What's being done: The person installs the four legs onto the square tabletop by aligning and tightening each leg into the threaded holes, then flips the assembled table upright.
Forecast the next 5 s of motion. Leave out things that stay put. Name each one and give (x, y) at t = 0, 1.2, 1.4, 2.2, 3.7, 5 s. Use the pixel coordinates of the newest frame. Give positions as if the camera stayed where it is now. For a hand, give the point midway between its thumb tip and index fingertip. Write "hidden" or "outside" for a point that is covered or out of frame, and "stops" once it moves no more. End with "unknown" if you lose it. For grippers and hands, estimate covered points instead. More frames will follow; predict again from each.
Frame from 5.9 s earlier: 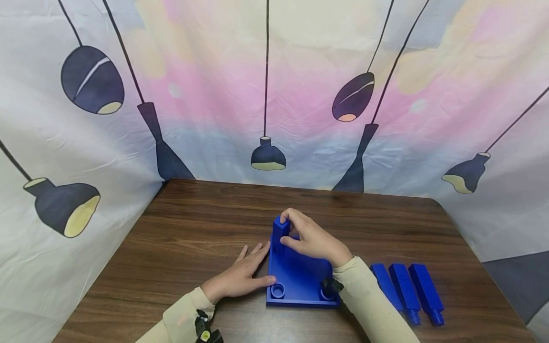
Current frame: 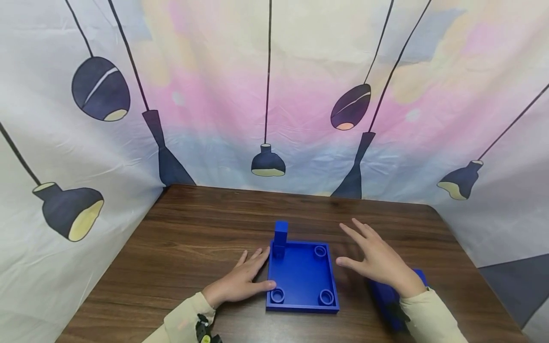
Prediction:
blue square table leg: (385, 300) (385, 300) (385, 300) (382, 299) (360, 285) (320, 268)
right hand: (332, 243) (346, 260) (347, 262) (356, 280) (345, 270) (310, 261)

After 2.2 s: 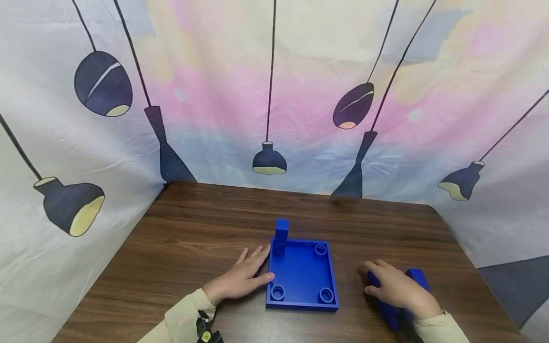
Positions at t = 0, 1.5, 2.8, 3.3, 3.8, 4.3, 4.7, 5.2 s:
blue square table leg: (383, 298) (362, 284) (323, 266) (312, 265) (299, 264) (286, 269) (282, 275) (281, 277)
right hand: (356, 279) (346, 269) (311, 260) (301, 259) (288, 259) (275, 268) (271, 274) (269, 281)

